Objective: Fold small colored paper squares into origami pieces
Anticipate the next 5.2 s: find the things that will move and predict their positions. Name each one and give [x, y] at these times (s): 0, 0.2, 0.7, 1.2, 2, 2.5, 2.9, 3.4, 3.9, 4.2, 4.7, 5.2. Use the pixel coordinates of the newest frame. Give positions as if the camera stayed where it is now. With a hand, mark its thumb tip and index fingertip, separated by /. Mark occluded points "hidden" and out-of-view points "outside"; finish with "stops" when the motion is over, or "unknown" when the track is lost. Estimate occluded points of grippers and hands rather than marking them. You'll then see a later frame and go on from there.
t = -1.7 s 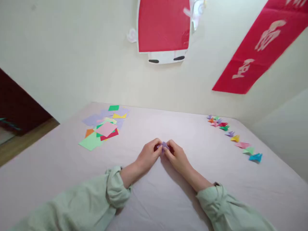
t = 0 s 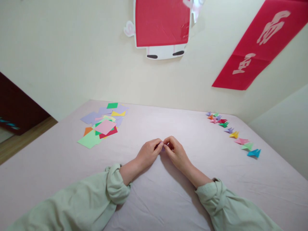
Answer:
small folded lavender paper: [163, 146] [162, 145] [162, 144] [161, 141] [165, 140] [169, 145] [165, 140] [166, 145] [162, 145] [163, 149] stops
left hand: [163, 144]/[163, 151] [162, 141]/[162, 148] [162, 140]/[161, 146] [161, 139]/[159, 145] [164, 141]/[161, 146] [167, 146]/[163, 152] [164, 143]/[165, 145] [164, 144]/[162, 149] [160, 142]/[156, 148] [161, 148]/[164, 148] [159, 150]/[163, 151] [164, 152]/[163, 151]
right hand: [165, 145]/[164, 146] [166, 144]/[165, 140] [166, 141]/[167, 147] [166, 141]/[168, 149] [171, 136]/[171, 144] [169, 138]/[170, 146] [168, 140]/[169, 142] [168, 140]/[168, 144] [167, 144]/[165, 140] [168, 147]/[166, 147] [173, 149]/[167, 147] [170, 150]/[167, 149]

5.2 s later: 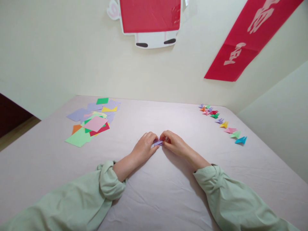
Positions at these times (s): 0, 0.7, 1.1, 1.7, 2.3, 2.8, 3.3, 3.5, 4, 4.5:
left hand: [159, 145]/[158, 144] [155, 148]/[158, 147] [156, 151]/[158, 151] [156, 154]/[159, 147] [156, 158]/[157, 149] [157, 157]/[159, 145] [157, 157]/[159, 146] [157, 157]/[159, 146] [157, 157]/[159, 147] [156, 157]/[157, 150]

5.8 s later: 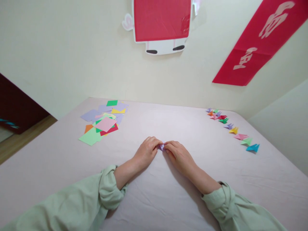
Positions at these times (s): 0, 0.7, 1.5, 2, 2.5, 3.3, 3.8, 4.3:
right hand: [168, 150]/[163, 150] [168, 155]/[163, 153] [171, 156]/[165, 155] [170, 158]/[163, 155] stops

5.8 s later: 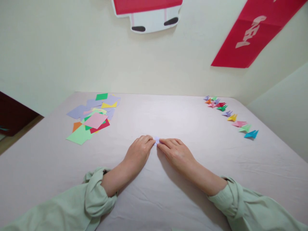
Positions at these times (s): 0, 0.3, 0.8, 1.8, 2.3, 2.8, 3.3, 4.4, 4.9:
left hand: [153, 146]/[156, 143] [149, 145]/[157, 142] [152, 148]/[158, 143] [157, 155]/[160, 146] stops
right hand: [163, 150]/[158, 146] [160, 148]/[156, 144] [166, 152]/[159, 150] [165, 139]/[161, 140] [163, 139]/[160, 139] stops

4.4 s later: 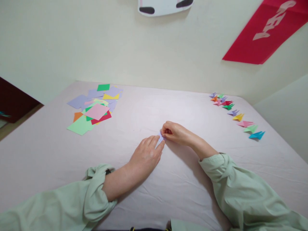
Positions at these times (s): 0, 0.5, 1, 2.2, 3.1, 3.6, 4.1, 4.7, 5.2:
small folded lavender paper: [162, 137] [162, 137] [161, 136] [161, 136] [163, 138] [162, 138] [162, 139] [159, 131] [163, 132]
left hand: [158, 151]/[164, 142] [159, 150]/[164, 142] [159, 151]/[163, 141] [160, 150]/[164, 140] [158, 148]/[164, 142] [159, 145]/[163, 138] [160, 144]/[164, 136] [157, 132]/[157, 135] [158, 136]/[160, 131]
right hand: [166, 135]/[164, 136] [165, 135]/[164, 136] [165, 135]/[164, 136] [169, 140]/[163, 137] [172, 149]/[163, 148] [173, 138]/[165, 137] [168, 130]/[164, 126] [167, 128]/[163, 124] [165, 131]/[165, 128]

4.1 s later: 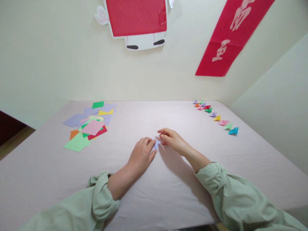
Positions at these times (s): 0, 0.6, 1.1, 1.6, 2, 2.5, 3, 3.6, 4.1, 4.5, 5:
small folded lavender paper: [156, 145] [152, 138] [156, 138] [156, 140] stops
left hand: [155, 150]/[157, 142] [151, 139]/[151, 141] [152, 141]/[153, 137] [153, 146]/[153, 145] [152, 149]/[154, 148] [153, 153]/[156, 151] [154, 156]/[158, 150] [155, 158]/[158, 151] [155, 158]/[156, 156] [155, 158]/[159, 149] [154, 157]/[157, 150]
right hand: [161, 136]/[157, 133] [159, 134]/[156, 131] [158, 137]/[158, 134] [164, 145]/[158, 141] [164, 144]/[158, 145] [161, 143]/[161, 145] [160, 142]/[160, 144] [159, 142]/[160, 144] [161, 142]/[160, 143] [161, 142]/[160, 143] [166, 139]/[161, 139]

